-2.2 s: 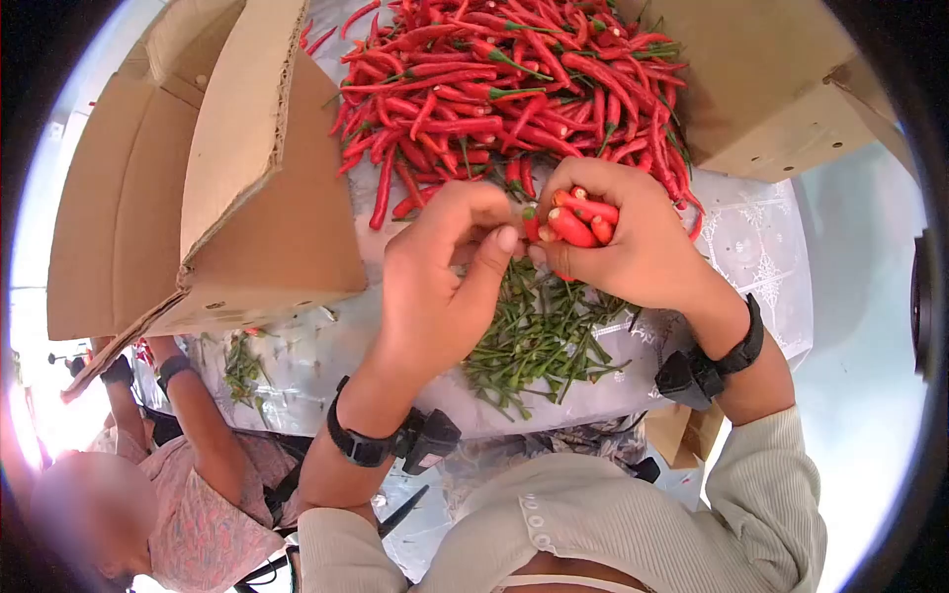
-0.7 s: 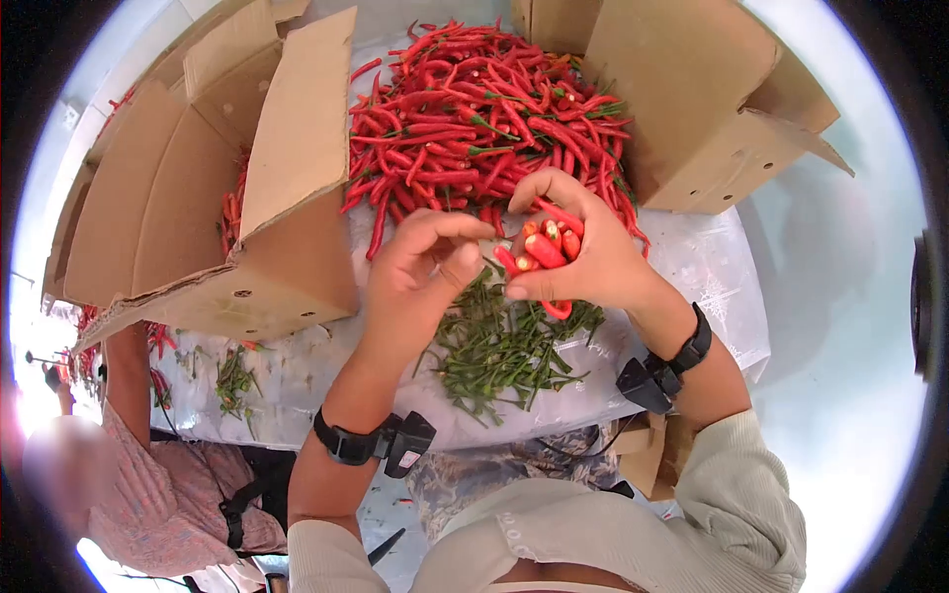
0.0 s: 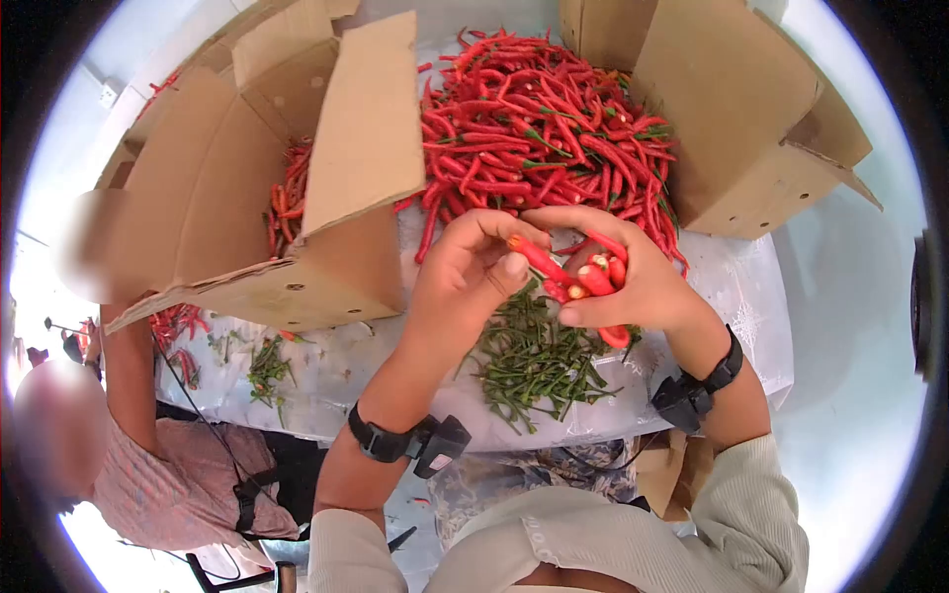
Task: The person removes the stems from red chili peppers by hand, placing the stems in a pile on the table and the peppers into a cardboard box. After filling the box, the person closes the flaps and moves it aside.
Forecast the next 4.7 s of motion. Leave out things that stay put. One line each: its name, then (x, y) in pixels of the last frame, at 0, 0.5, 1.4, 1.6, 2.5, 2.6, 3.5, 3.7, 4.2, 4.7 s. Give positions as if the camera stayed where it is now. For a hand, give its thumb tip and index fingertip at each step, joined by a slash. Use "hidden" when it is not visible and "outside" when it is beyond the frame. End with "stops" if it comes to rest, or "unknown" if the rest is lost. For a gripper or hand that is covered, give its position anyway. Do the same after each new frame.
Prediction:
bunch of red chili peppers: (596, 279) (610, 279) (599, 262) (601, 260) (603, 272) (594, 296) hidden hidden hidden hidden
single red chili pepper: (540, 259) (478, 304) (278, 398) (279, 392) (349, 386) (473, 352) hidden hidden hidden hidden
left hand: (526, 254)/(520, 231) (455, 313)/(430, 272) (271, 416)/(242, 397) (271, 410)/(241, 392) (337, 396)/(311, 349) (456, 356)/(430, 293) (527, 199)/(519, 210) (513, 222)/(494, 214) (494, 262)/(519, 220) (523, 259)/(521, 216)
right hand: (562, 323)/(532, 224) (566, 289)/(553, 242) (564, 262)/(559, 220) (568, 258)/(565, 215) (572, 258)/(554, 214) (561, 305)/(532, 236) unknown

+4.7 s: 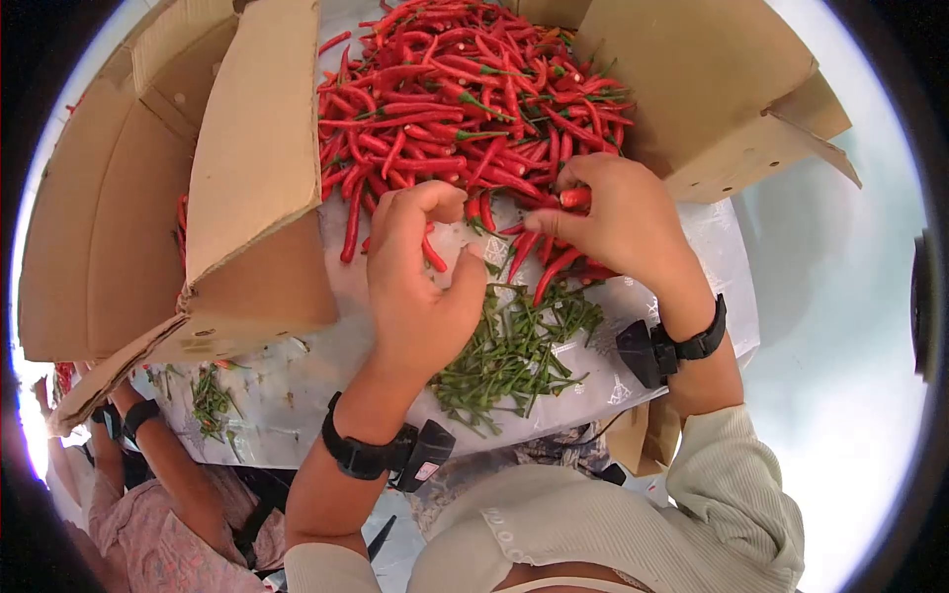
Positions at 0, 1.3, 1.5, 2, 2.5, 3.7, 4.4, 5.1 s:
bunch of red chili peppers: (575, 199) (557, 205) (621, 185) (535, 233) (525, 240) (596, 171) (555, 234) (571, 257)
left hand: (464, 249)/(459, 200) (486, 240)/(455, 189) (484, 221)/(424, 171) (492, 234)/(477, 218) (440, 216)/(428, 198) (486, 222)/(481, 217) (479, 227)/(473, 217) (495, 265)/(496, 258)
right hand: (545, 213)/(572, 194) (537, 214)/(541, 169) (563, 192)/(557, 163) (508, 261)/(515, 219) (528, 242)/(513, 213) (546, 176)/(542, 163) (512, 276)/(515, 226) (529, 307)/(527, 274)

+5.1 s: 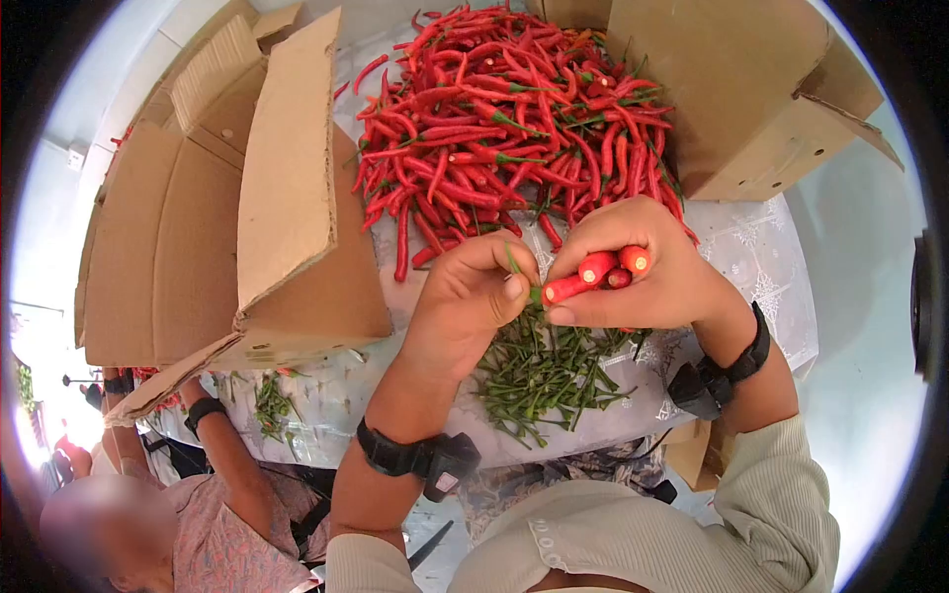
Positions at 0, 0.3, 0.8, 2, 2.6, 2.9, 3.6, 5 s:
bunch of red chili peppers: (605, 271) (613, 242) hidden hidden hidden hidden hidden hidden
left hand: (527, 283)/(529, 275) (519, 289)/(514, 275) (542, 271)/(513, 217) (470, 237)/(434, 202) (493, 243)/(482, 226) (496, 242)/(486, 227) (549, 259)/(537, 241) (511, 270)/(523, 261)
right hand: (563, 323)/(561, 290) (571, 286)/(569, 264) unknown

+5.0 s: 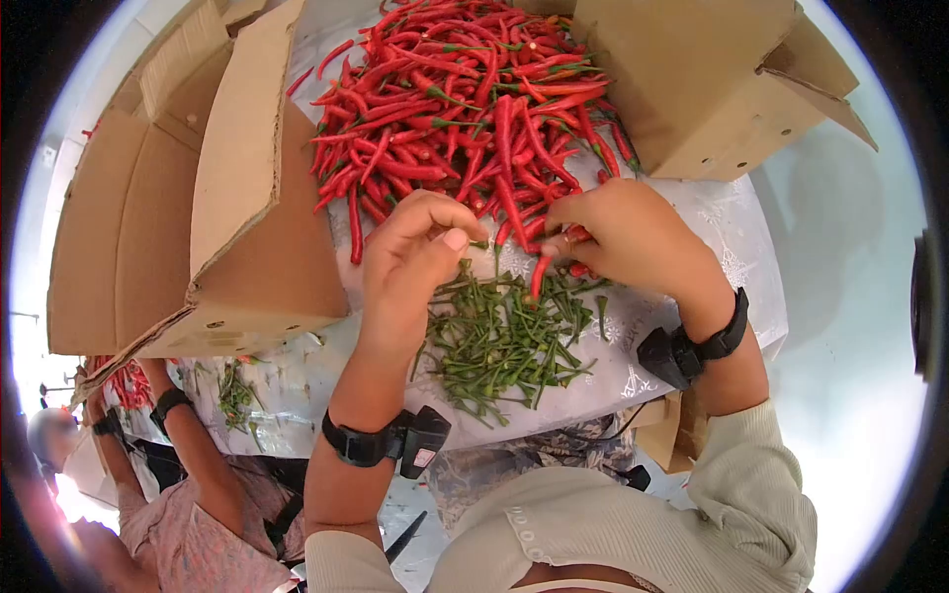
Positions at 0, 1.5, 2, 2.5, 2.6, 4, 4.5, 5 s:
bunch of red chili peppers: (575, 234) (534, 251) (582, 225) (600, 167) (606, 153) (537, 229) (592, 144) (608, 130)
left hand: (463, 241)/(475, 232) (499, 259)/(487, 246) (460, 238)/(468, 260) (451, 220)/(460, 242) (453, 220)/(461, 241) (495, 239)/(483, 228) (482, 224)/(472, 224) (489, 227)/(471, 214)
right hand: (551, 255)/(571, 234) (523, 263)/(513, 246) (560, 249)/(566, 227) (553, 170)/(551, 173) (563, 156)/(568, 154) (511, 269)/(510, 210) (554, 153)/(569, 134) (566, 120)/(566, 123)

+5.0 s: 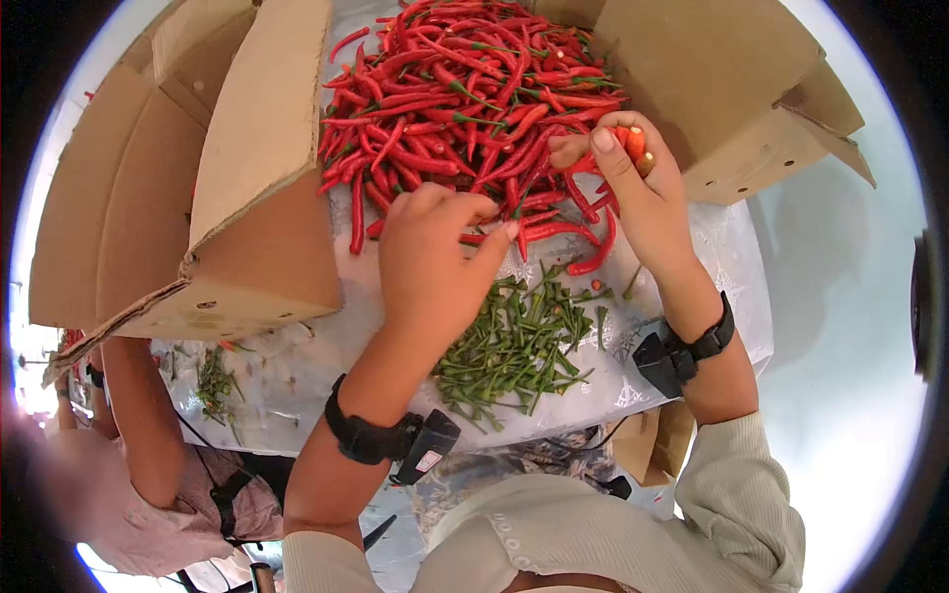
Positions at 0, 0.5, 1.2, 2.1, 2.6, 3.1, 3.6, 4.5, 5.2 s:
bunch of red chili peppers: (632, 145) (593, 200) (582, 228) (589, 250) (632, 192) (605, 270) (557, 229) (571, 221) (598, 247)
left hand: (501, 229)/(483, 214) (516, 227)/(503, 214) (509, 241)/(495, 219) (527, 282)/(521, 271) (497, 270)/(497, 279) (493, 245)/(491, 255) (489, 237)/(490, 244) (494, 241)/(496, 225) (518, 284)/(507, 271)
right hand: (593, 130)/(591, 134) (528, 223)/(555, 216) (524, 254)/(534, 232) (552, 301)/(546, 286) (604, 221)/(595, 210) (613, 285)/(607, 255) (559, 247)/(552, 212) (537, 249)/(550, 211) (578, 282)/(583, 253)

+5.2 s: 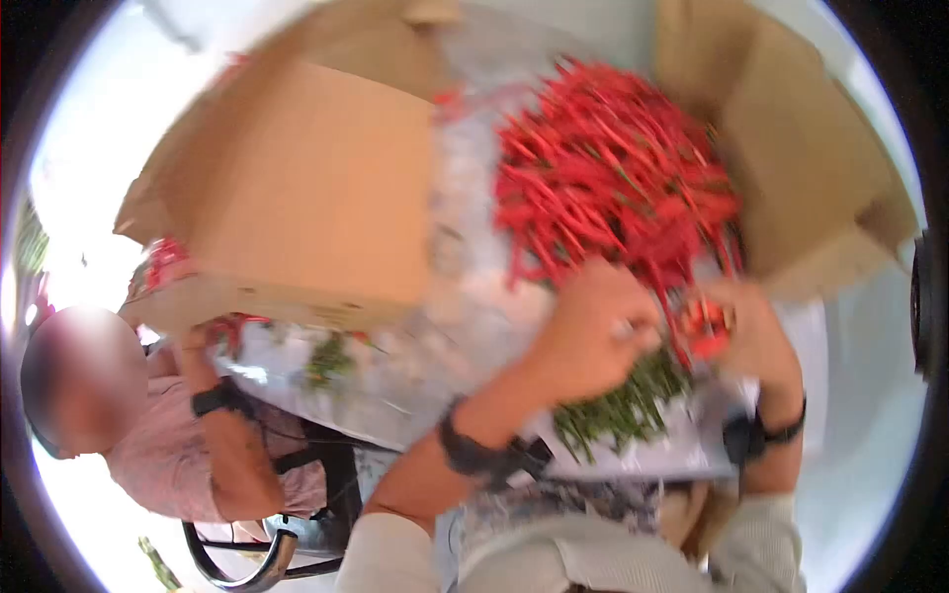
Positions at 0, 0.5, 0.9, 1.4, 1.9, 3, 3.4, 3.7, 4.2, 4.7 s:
bunch of red chili peppers: (706, 325) (686, 333) (683, 338) (710, 342) (730, 266) hidden hidden hidden hidden hidden
left hand: (645, 342)/(641, 330) (647, 322)/(635, 318) (641, 327)/(629, 320) (641, 328)/(641, 307) (615, 348)/(613, 333) (600, 332)/(597, 324) (604, 328)/(600, 321) (604, 313)/(597, 311) (600, 306)/(597, 298) (599, 298)/(593, 289)
right hand: (685, 350)/(694, 328) (689, 356)/(700, 335) (688, 357)/(698, 334) (707, 359)/(716, 333) (698, 286)/(704, 262) unknown

